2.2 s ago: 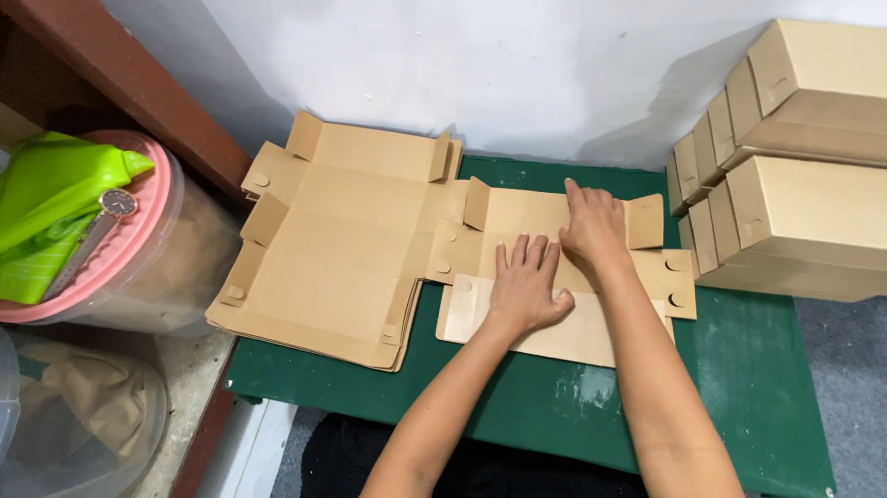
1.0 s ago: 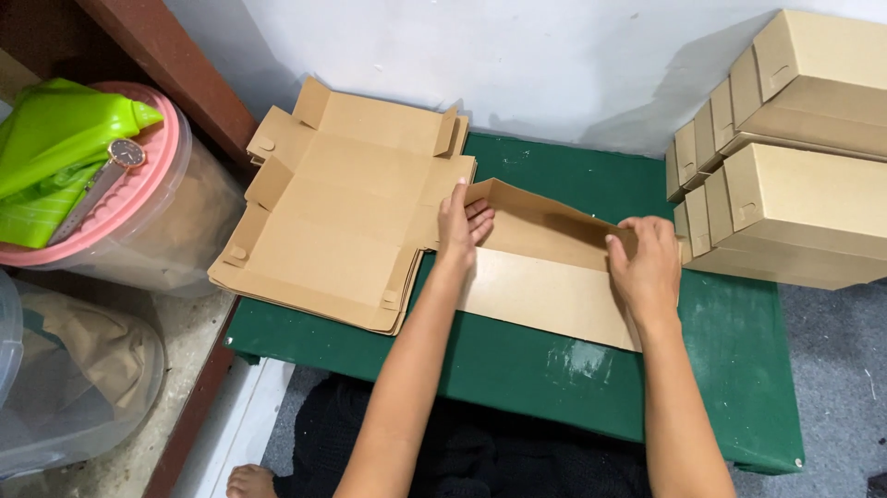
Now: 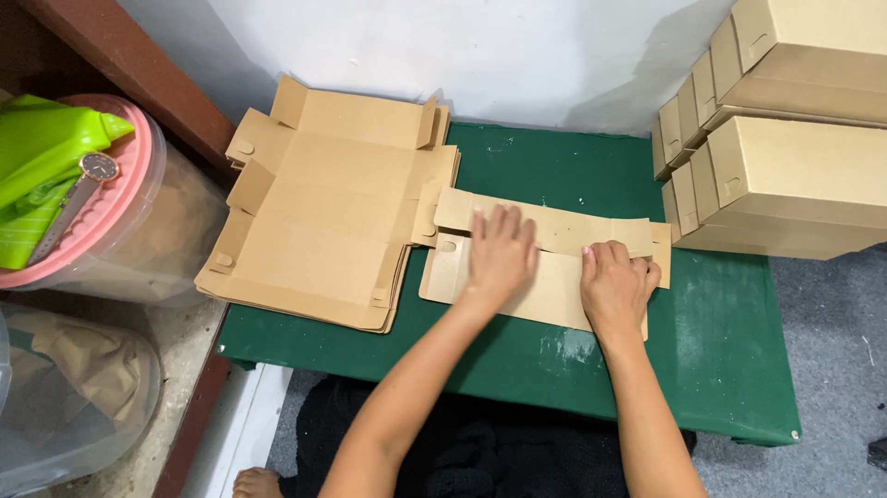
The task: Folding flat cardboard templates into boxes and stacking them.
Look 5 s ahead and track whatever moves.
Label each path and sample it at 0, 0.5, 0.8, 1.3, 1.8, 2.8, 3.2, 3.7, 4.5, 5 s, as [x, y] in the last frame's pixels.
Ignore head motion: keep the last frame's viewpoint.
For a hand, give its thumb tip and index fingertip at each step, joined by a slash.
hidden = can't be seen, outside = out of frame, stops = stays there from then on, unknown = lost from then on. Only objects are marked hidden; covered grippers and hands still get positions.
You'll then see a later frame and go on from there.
left hand: [535, 244]/[531, 222] [546, 258]/[542, 231] [541, 260]/[540, 231] [533, 248]/[536, 228] [555, 256]/[537, 220] [552, 257]/[543, 225] [551, 257]/[544, 225] [546, 251]/[543, 222] [526, 249]/[536, 220] [521, 237]/[520, 185]
right hand: [588, 249]/[594, 254] [583, 269]/[590, 253] [548, 257]/[547, 233] [543, 240]/[555, 215] [557, 244]/[595, 219] [575, 240]/[594, 222] [580, 260]/[595, 242] [555, 242]/[570, 220] [529, 289]/[539, 256] [526, 328]/[530, 281]

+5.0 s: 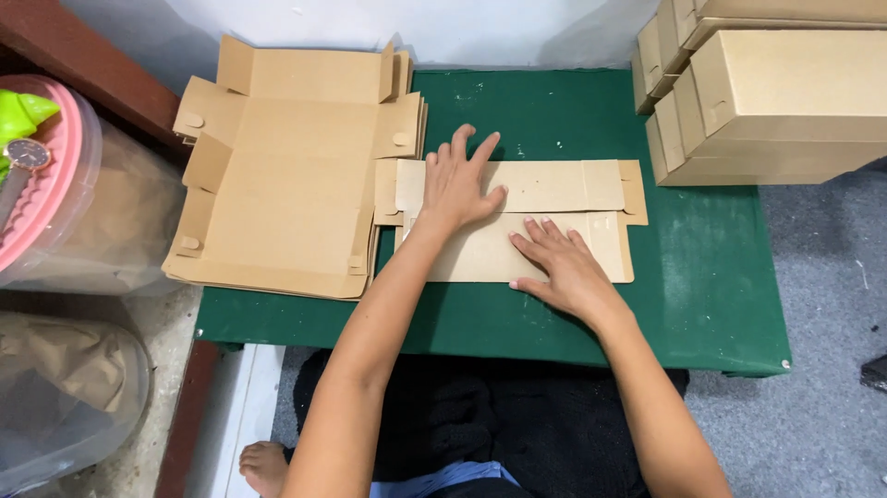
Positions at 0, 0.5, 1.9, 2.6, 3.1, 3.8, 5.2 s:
brown cardboard box template: [513, 217] [513, 180] [497, 194] [496, 199] [498, 196] [500, 197] [506, 195]
left hand: [500, 193]/[495, 137] [477, 146]/[475, 135] [503, 227]/[496, 176] [508, 231]/[490, 192] [507, 241]/[500, 190] [517, 253]/[514, 197] [525, 198]/[523, 158]
right hand: [510, 287]/[512, 238] [527, 248]/[521, 217] [503, 253]/[523, 217] [506, 255]/[525, 220] [513, 256]/[527, 223] [522, 252]/[534, 224] [520, 257]/[532, 229]

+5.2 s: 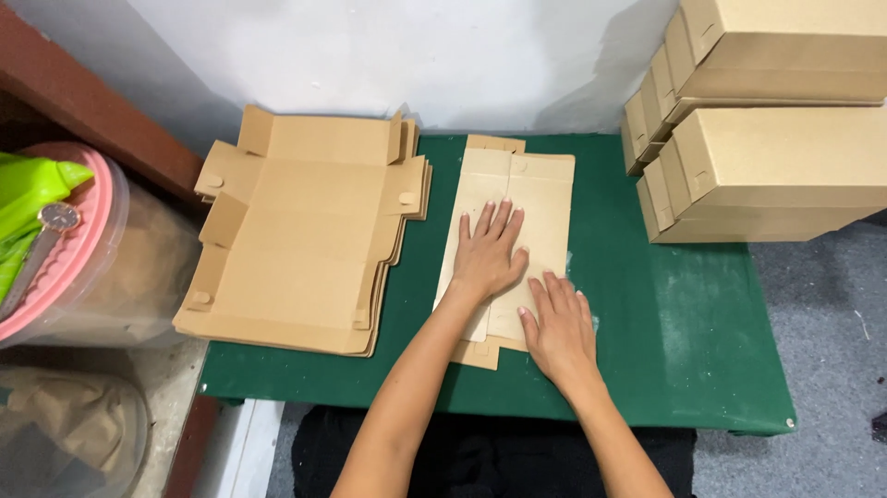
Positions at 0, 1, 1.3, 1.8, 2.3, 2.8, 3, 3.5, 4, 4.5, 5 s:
left hand: [523, 253]/[521, 214] [525, 254]/[518, 218] [526, 251]/[518, 215] [526, 250]/[516, 216] [525, 253]/[514, 220] [526, 253]/[515, 221] [527, 252]/[516, 221] [522, 238]/[511, 208] [495, 225]/[481, 204] [485, 221]/[471, 195] [486, 317]/[471, 280]
right hand: [521, 310]/[532, 282] [542, 185]/[556, 170] [541, 204]/[556, 184] [539, 279]/[551, 252] [542, 318]/[553, 289] [542, 227]/[550, 203] [539, 205]/[548, 184] [512, 223]/[508, 193] [495, 229]/[498, 204] stops

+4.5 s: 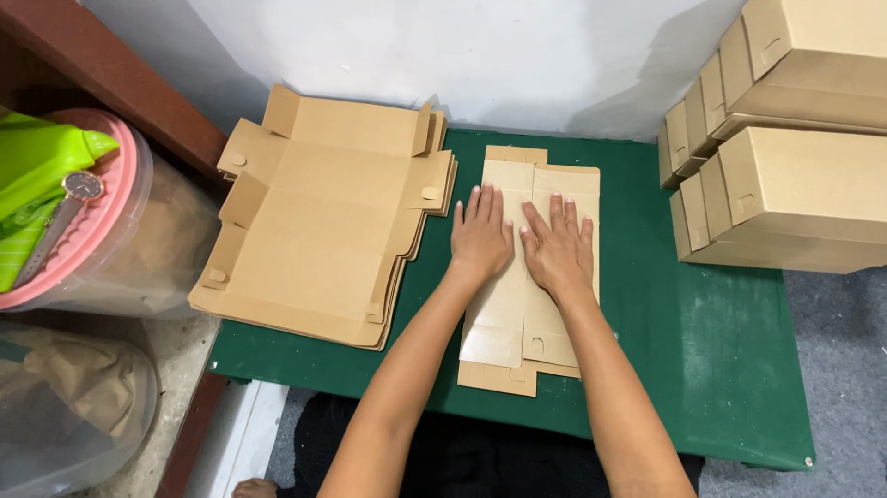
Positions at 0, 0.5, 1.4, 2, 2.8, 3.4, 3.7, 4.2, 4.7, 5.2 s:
brown cardboard box template: [532, 268] [534, 263] [535, 264] [537, 267] [557, 270] [522, 249] [492, 232] [491, 232] [497, 231] [500, 229]
left hand: [509, 223]/[496, 194] [501, 322]/[489, 282] [521, 248]/[511, 214] [523, 291]/[517, 254] [504, 279]/[499, 239] [397, 224]/[400, 188] [354, 224]/[352, 192] [399, 239]/[404, 193] [583, 316]/[585, 282] [581, 320]/[586, 286]
right hand: [523, 228]/[526, 206] [522, 227]/[527, 205] [527, 226]/[529, 205] [536, 236]/[545, 216] [630, 241]/[628, 216] [598, 283]/[639, 233] [618, 279]/[623, 249] [609, 286]/[617, 261] [608, 295]/[599, 276] [611, 347]/[610, 319]

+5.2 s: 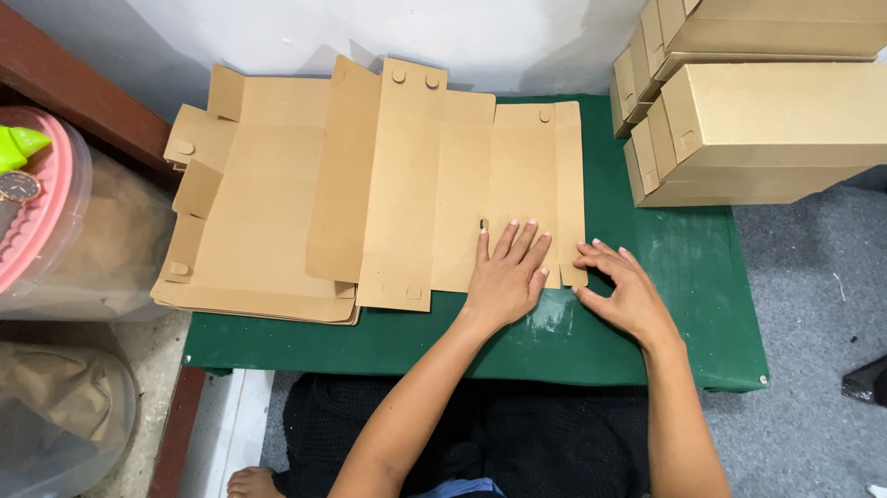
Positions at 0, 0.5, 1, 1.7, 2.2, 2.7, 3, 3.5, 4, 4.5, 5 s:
brown cardboard box template: [460, 191] [462, 190] [462, 190] [456, 193] [459, 192] [460, 190] [459, 190] [459, 188] [460, 186] [468, 190] [485, 194]
left hand: [546, 271]/[549, 238] [550, 276]/[565, 243] [548, 277]/[561, 254] [547, 281]/[528, 237] [518, 295]/[519, 245] [487, 248]/[504, 224] [488, 249]/[505, 238] [495, 261]/[506, 235] [500, 254]/[506, 235] [505, 254]/[512, 237] [524, 256]/[530, 235]
right hand: [576, 293]/[573, 267] [576, 259]/[585, 233] [574, 261]/[577, 251] [555, 262]/[558, 250] [543, 297]/[551, 257] [551, 252]/[554, 236] [528, 258]/[541, 246] [513, 261]/[521, 237] [523, 261]/[540, 237] [523, 259]/[547, 240] [533, 259]/[539, 241]

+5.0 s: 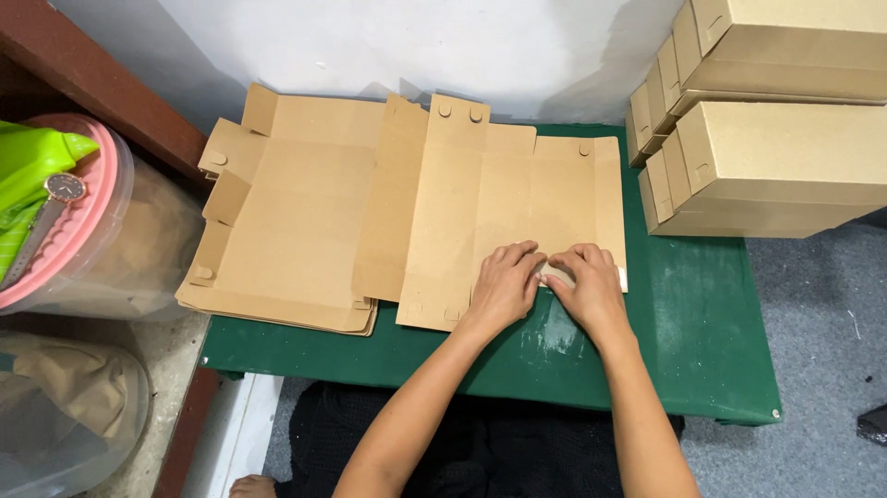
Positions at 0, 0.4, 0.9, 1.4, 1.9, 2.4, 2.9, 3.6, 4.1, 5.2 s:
left hand: [537, 277]/[544, 258] [527, 342]/[519, 278] [492, 268]/[503, 256] [497, 272]/[500, 256] [462, 339]/[465, 291] [451, 349]/[459, 285] [504, 299]/[496, 273] [452, 298]/[467, 270] [462, 276]/[470, 264] [444, 278]/[466, 253]
right hand: [546, 281]/[552, 264] [546, 282]/[554, 265] [544, 282]/[552, 263] [500, 281]/[508, 271] [499, 281]/[512, 270] [501, 281]/[506, 272] [514, 287]/[512, 271] [547, 317]/[542, 296] [523, 293]/[534, 288] [455, 316]/[453, 293]

